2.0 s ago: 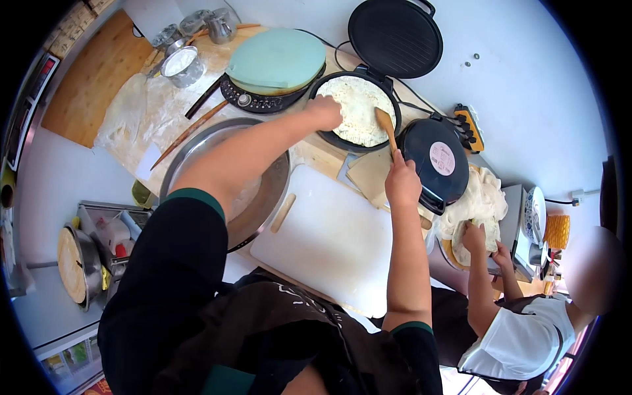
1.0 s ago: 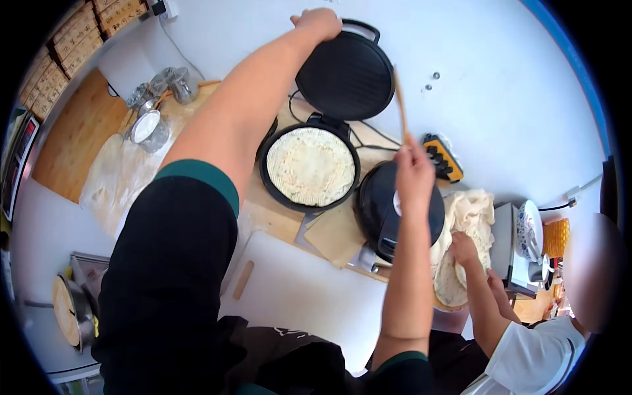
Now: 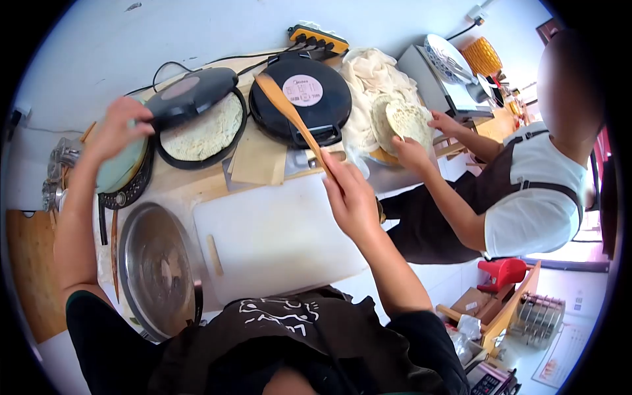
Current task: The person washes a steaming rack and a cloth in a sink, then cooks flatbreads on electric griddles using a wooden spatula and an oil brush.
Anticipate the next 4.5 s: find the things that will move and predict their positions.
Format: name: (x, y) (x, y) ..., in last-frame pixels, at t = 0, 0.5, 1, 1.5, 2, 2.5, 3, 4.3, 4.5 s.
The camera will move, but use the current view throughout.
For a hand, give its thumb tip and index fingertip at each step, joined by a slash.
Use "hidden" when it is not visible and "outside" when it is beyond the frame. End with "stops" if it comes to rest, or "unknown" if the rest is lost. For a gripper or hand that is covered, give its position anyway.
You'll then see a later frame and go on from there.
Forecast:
wooden spatula: (294, 118) (365, 251) (295, 300) (258, 259) (236, 258) (219, 252) (202, 246) stops
black electric griddle lid: (190, 97) (194, 121) stops
large steel pot lid: (161, 271) (161, 271) (161, 271) (161, 271) (163, 277) (259, 320) outside outside outside
left hand: (143, 129)/(143, 116) (174, 202)/(172, 172) (136, 369)/(123, 359) (161, 355)/(181, 335) (167, 343)/(173, 338) (213, 393)/(211, 384) outside (374, 393)/(370, 388) (372, 392)/(369, 388)
right hand: (328, 179)/(328, 153) (368, 326)/(376, 310) (333, 365)/(327, 355) (279, 334)/(279, 320) (242, 326)/(236, 312) (314, 371)/(310, 360) outside outside outside

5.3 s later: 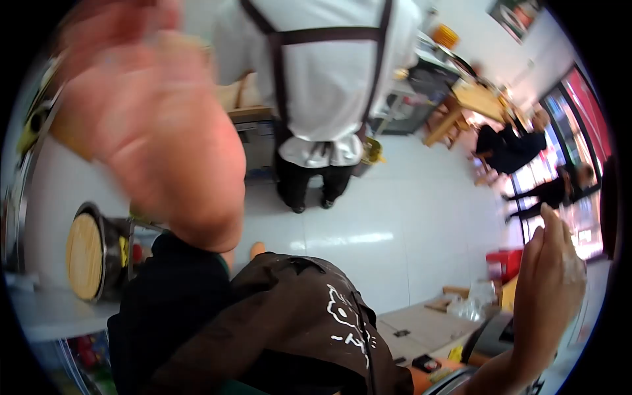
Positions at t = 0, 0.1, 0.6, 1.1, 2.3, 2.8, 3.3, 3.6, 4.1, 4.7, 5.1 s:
right hand: (545, 238)/(550, 221) (500, 130)/(502, 109) (72, 66)/(93, 49) (218, 134)/(233, 133) (221, 153)/(229, 157) (239, 167)/(243, 172) (246, 177)/(250, 182) (246, 184)/(251, 187) (249, 178)/(250, 183) (253, 188)/(254, 191) (251, 180)/(254, 185)

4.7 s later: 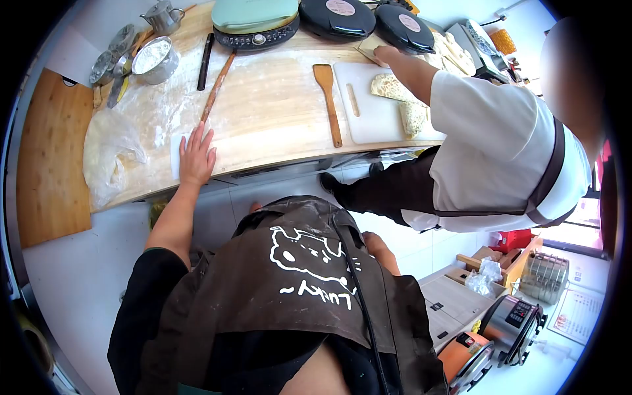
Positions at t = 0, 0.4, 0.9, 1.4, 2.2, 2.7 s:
right hand: (361, 242)/(359, 241) (362, 238)/(361, 237) (364, 234)/(361, 234) (363, 233)/(361, 233) (360, 235)/(358, 234) (352, 232)/(351, 234)

